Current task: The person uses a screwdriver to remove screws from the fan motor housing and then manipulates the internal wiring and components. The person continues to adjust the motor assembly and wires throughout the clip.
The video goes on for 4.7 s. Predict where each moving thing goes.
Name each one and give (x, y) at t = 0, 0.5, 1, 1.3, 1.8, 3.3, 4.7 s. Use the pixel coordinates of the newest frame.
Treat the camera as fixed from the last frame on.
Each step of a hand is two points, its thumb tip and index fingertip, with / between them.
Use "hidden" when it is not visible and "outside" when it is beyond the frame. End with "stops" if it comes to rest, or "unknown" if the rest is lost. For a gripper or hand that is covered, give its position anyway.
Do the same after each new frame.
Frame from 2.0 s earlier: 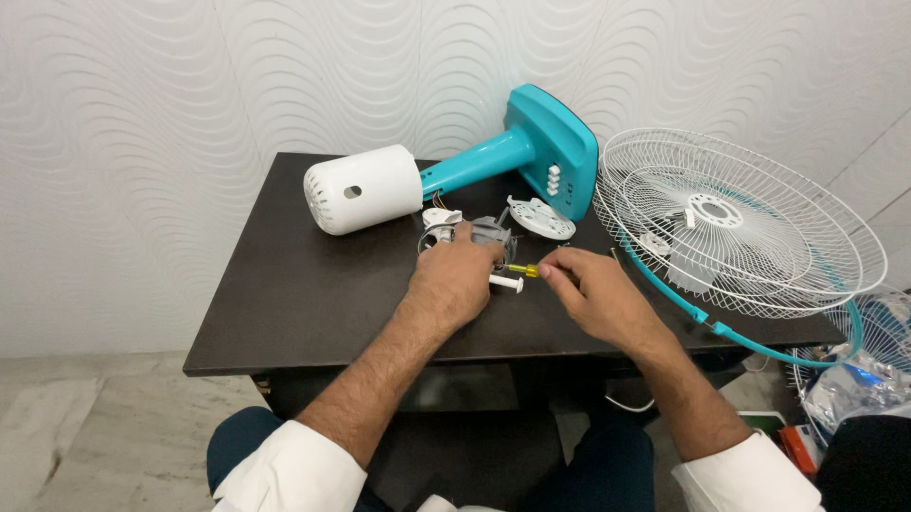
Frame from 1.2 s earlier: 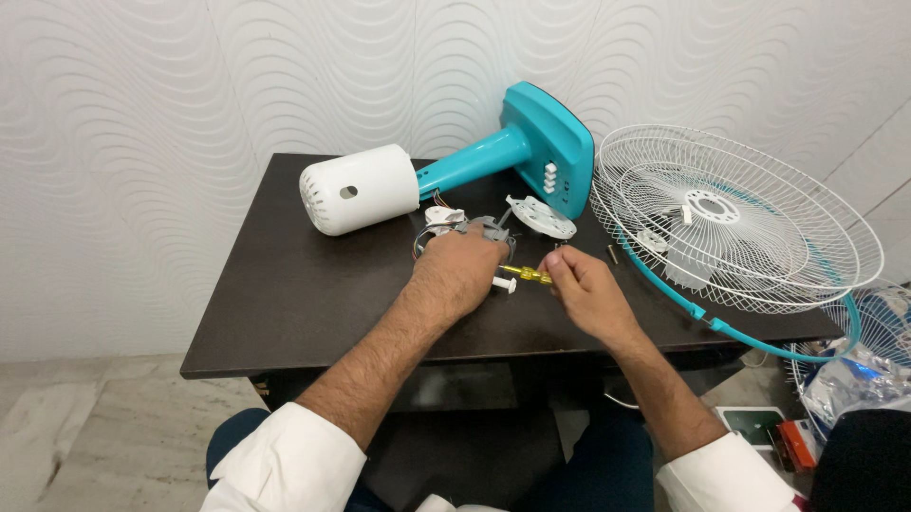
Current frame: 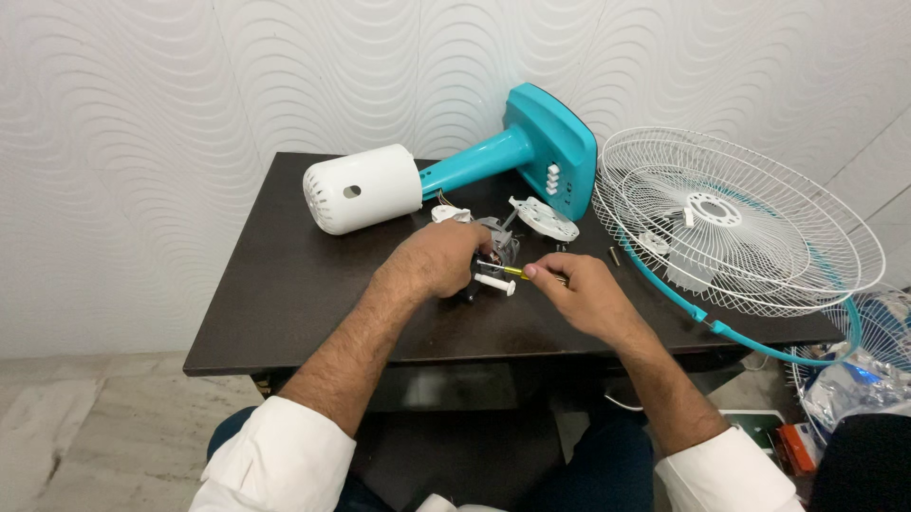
yellow-handled screwdriver: (524, 273) (522, 275) (518, 271) (518, 275) (519, 273) (550, 311) (575, 282)
left hand: (459, 270)/(483, 254) (462, 267)/(485, 251) (465, 266)/(484, 252) (465, 268)/(482, 253) (465, 266)/(483, 256) (518, 294)/(503, 244) (504, 310)/(499, 249)
right hand: (531, 275)/(533, 278) (521, 284)/(530, 274) (523, 270)/(541, 291) (518, 282)/(520, 274) (517, 274)/(526, 279) (550, 315)/(546, 303) (578, 291)/(571, 283)

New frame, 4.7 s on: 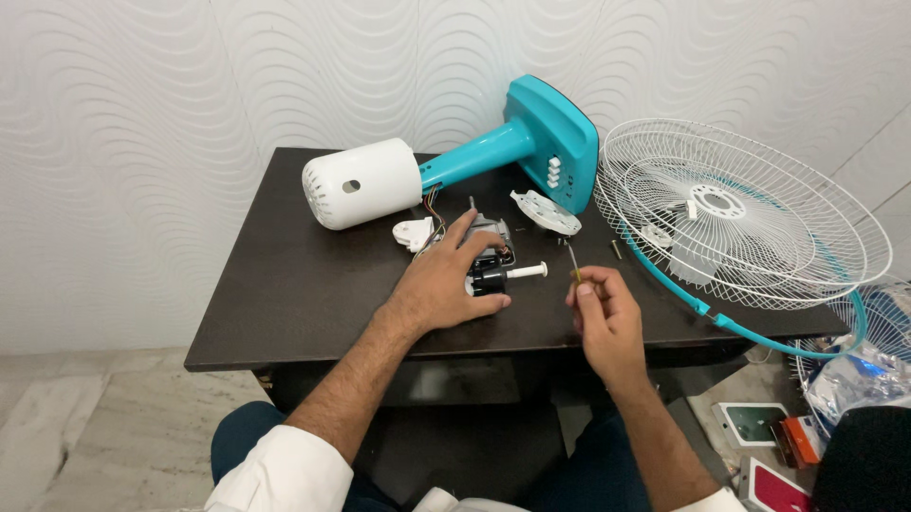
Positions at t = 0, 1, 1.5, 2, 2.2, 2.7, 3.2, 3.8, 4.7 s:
yellow-handled screwdriver: (578, 277) (510, 257) (523, 237) (555, 211) (526, 235) (527, 234) (513, 236) (531, 231) (509, 270)
grey fan motor assembly with wires: (488, 252) (488, 246) (483, 251) (486, 257) (480, 250) (479, 250) (476, 249) (471, 240) (471, 240)
left hand: (506, 306)/(502, 244) (489, 292)/(478, 255) (481, 287)/(462, 241) (473, 288)/(451, 241) (464, 283)/(452, 225) (462, 281)/(451, 224) (461, 278)/(448, 223) (464, 276)/(441, 233) (460, 270)/(451, 235)
right hand: (581, 287)/(574, 279) (503, 262)/(497, 267) (528, 251)/(518, 220) (538, 198)/(522, 193) (517, 232)/(509, 226) (512, 232)/(501, 234) (492, 238)/(486, 239) (518, 222)/(508, 227) (517, 268)/(504, 258)

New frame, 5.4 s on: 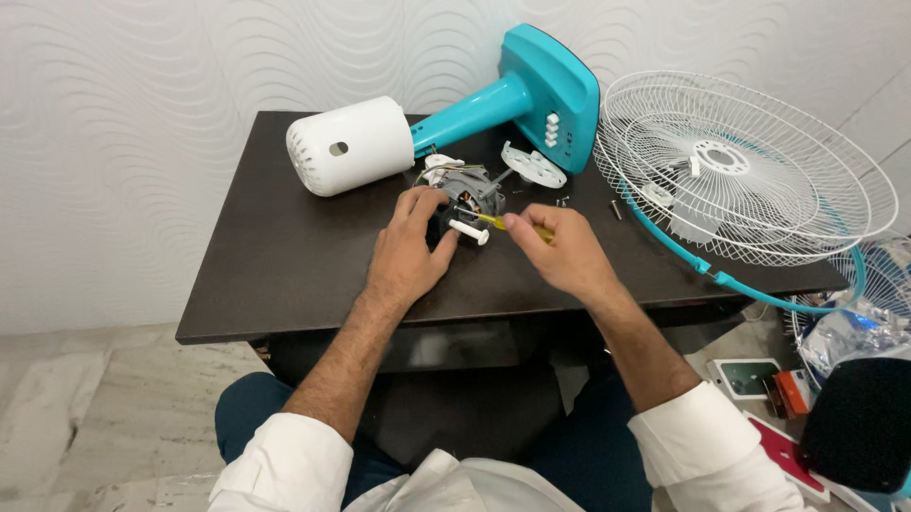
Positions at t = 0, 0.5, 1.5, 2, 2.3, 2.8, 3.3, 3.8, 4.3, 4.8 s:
right hand: (510, 221)/(521, 243) (506, 233)/(518, 222) (500, 241)/(506, 226) (495, 223)/(510, 237) (494, 232)/(509, 227) (497, 221)/(511, 236) (493, 233)/(509, 229) (500, 239)/(502, 217) (499, 235)/(507, 218) (503, 227)/(513, 233)

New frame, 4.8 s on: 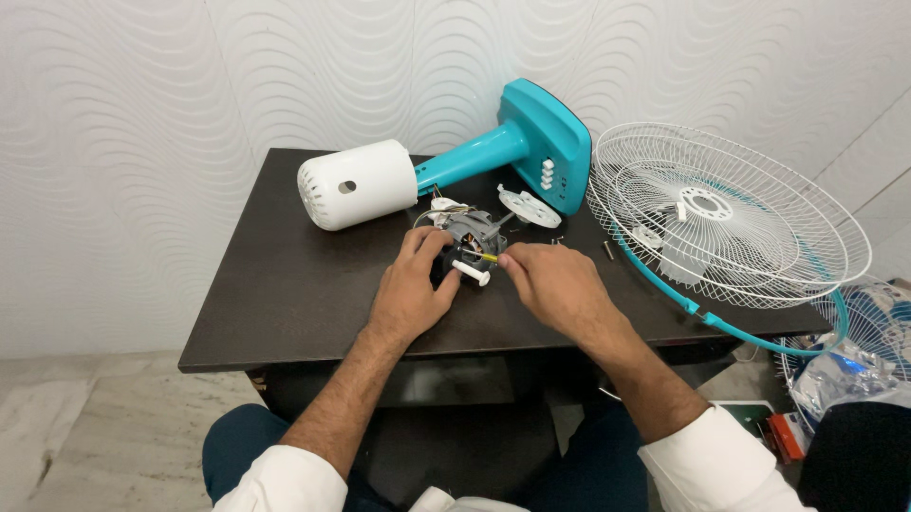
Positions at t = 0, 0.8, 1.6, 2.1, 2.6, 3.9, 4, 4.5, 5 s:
yellow-handled screwdriver: (495, 259) (497, 262) (492, 260) (498, 261) (508, 268) (537, 259) (549, 259) (536, 313) (537, 314)
grey fan motor assembly with wires: (470, 240) (469, 241) (470, 240) (477, 241) (477, 239) (473, 245) (475, 243) (487, 246) (489, 252)
left hand: (458, 273)/(449, 241) (457, 275)/(450, 241) (458, 277)/(450, 241) (466, 255)/(459, 225) (469, 257)/(471, 245) (475, 300)/(485, 245) (478, 298)/(482, 230) (492, 297)/(511, 232) (497, 307)/(515, 241)
right hand: (504, 263)/(513, 267) (497, 269)/(513, 268) (494, 255)/(518, 278) (499, 262)/(515, 265) (505, 251)/(517, 290) (530, 269)/(534, 261) (552, 265)/(548, 254) (533, 314)/(528, 296) (528, 317)/(527, 290)

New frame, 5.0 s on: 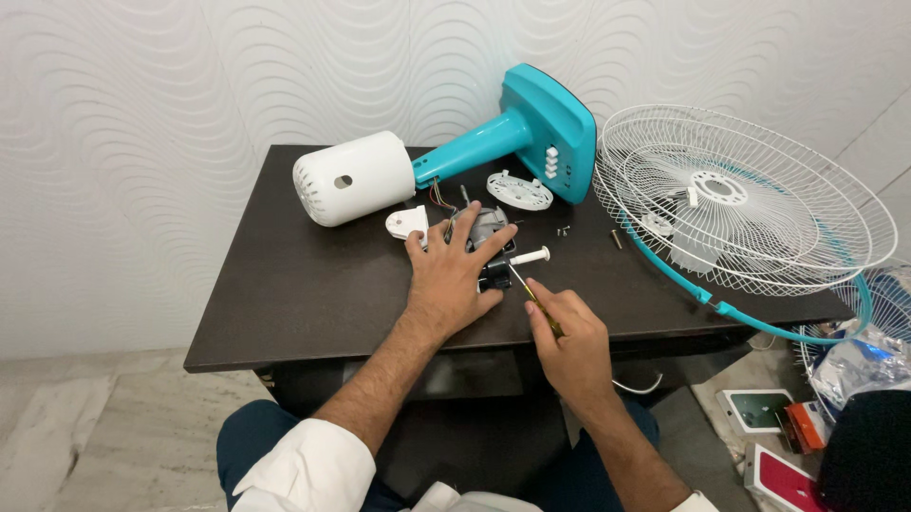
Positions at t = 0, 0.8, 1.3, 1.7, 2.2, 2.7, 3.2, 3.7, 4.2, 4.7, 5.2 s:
yellow-handled screwdriver: (538, 303) (534, 304) (535, 304) (534, 304) (533, 304) (526, 295) (518, 293) (515, 294) (527, 287) stops
left hand: (498, 297)/(514, 229) (499, 297)/(513, 230) (499, 297)/(509, 230) (499, 299)/(510, 232) (500, 296)/(510, 230) (498, 296)/(510, 231) (493, 298)/(515, 234) (500, 296)/(514, 229) (502, 296)/(508, 223) (501, 298)/(492, 235) (507, 249)/(511, 252)
right hand: (528, 306)/(527, 278) (530, 314)/(528, 290) (533, 314)/(529, 290) (532, 316)/(530, 294) (530, 316)/(528, 291) (525, 304)/(525, 285) (516, 298)/(517, 289) (514, 297)/(508, 294) (528, 293)/(529, 301) (520, 297)/(518, 293) (527, 296)/(527, 295)

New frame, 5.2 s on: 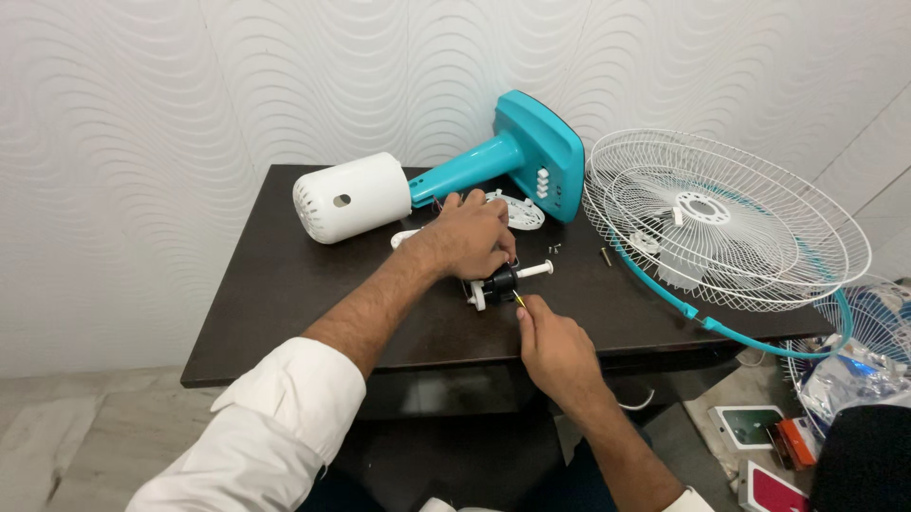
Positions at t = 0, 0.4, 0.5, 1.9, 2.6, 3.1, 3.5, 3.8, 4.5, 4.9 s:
yellow-handled screwdriver: (521, 303) (520, 299) (520, 299) (498, 329) (468, 324) (469, 324) (474, 320) (504, 317) (526, 315) (561, 290)
grey fan motor assembly with wires: (490, 263) (490, 257) (490, 257) (484, 251) (472, 247) (470, 246) (479, 244) stops
left hand: (502, 262)/(507, 264) (506, 259)/(504, 255) (510, 262)/(503, 250) (494, 303)/(487, 325) (484, 300)/(473, 326) (485, 301)/(469, 327) (484, 292)/(482, 316) (493, 298)/(492, 318) (491, 299)/(484, 257) (482, 298)/(473, 251)
right hand: (522, 307)/(522, 306) (521, 307)/(521, 306) (520, 307)/(521, 307) (505, 297)/(498, 308) (481, 252)/(489, 255) (481, 259)/(487, 256) (499, 300)/(517, 285) (484, 329)/(504, 291) (532, 332)/(535, 314) (556, 302)/(555, 296)

